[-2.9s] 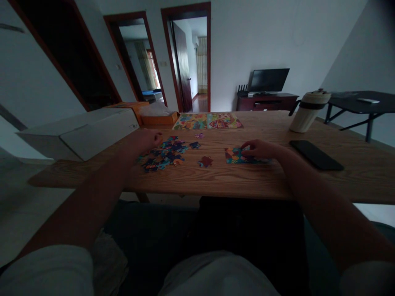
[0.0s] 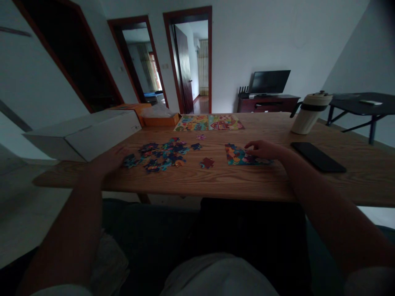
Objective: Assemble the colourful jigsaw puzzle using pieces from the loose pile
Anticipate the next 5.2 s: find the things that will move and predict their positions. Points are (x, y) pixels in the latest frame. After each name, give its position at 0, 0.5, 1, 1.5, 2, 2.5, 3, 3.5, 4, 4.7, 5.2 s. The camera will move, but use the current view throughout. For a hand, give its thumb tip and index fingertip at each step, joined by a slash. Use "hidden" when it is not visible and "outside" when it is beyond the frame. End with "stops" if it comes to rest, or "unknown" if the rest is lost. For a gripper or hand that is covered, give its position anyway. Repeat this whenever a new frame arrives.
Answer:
green and yellow jigsaw piece: hidden hidden hidden hidden hidden (145, 154) (193, 136) (218, 152) (213, 153) stops

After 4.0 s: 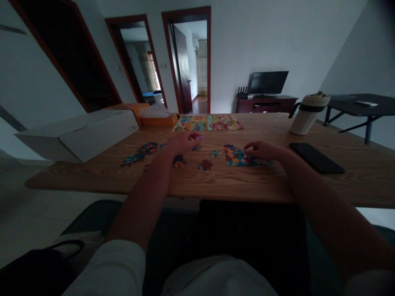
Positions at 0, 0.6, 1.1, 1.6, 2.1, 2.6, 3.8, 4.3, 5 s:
dark striped jigsaw piece: hidden hidden hidden hidden hidden hidden (139, 166) (138, 170) (134, 171)
left hand: (202, 139)/(197, 135) (221, 162)/(224, 153) (216, 156)/(215, 157) (211, 158)/(214, 155) unknown

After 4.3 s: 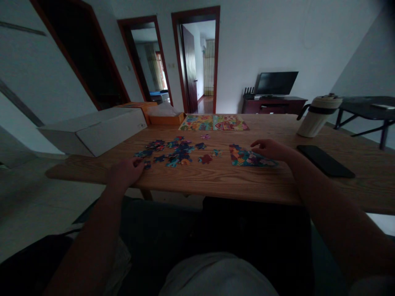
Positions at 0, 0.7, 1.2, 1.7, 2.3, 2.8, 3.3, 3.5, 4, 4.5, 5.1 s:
dark purple jigsaw piece: hidden hidden hidden hidden hidden hidden hidden hidden (170, 157) (167, 158) (158, 159)
left hand: (143, 163)/(140, 162) (139, 158)/(139, 156) (141, 159)/(140, 157) (140, 158)/(137, 154) (158, 161)/(157, 158) (156, 155)/(157, 158) (162, 159)/(164, 157) (174, 158)/(176, 154) (172, 161)/(177, 159) (174, 162)/(172, 158) (154, 148)/(156, 145)

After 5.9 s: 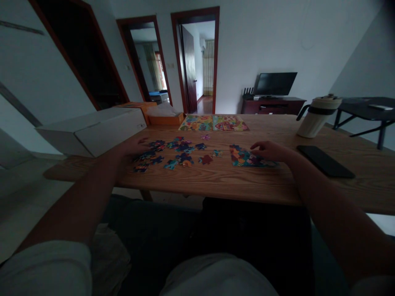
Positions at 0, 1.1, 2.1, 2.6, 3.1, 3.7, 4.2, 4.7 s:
dark blue-green jigsaw piece: hidden hidden (172, 137) hidden hidden (225, 146) (226, 145) (222, 144)
left hand: (152, 148)/(149, 138) (166, 148)/(165, 134) (181, 140)/(176, 141) (230, 149)/(224, 144) unknown
right hand: (251, 153)/(250, 151) (251, 153)/(250, 151) (249, 153)/(249, 152) (240, 161)/(239, 157) (242, 162)/(243, 156) stops

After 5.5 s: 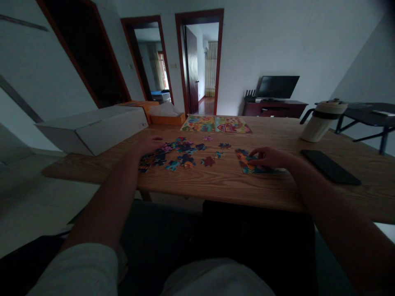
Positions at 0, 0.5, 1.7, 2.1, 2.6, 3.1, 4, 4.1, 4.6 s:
orange-backed jigsaw piece: hidden hidden (161, 135) (155, 130) (151, 128) (153, 128) (161, 130) stops
left hand: (167, 144)/(163, 141) (185, 151)/(185, 144) (166, 144)/(163, 136) (160, 136)/(157, 133) (156, 134)/(153, 130) (159, 134)/(156, 131) (165, 138)/(164, 132) stops

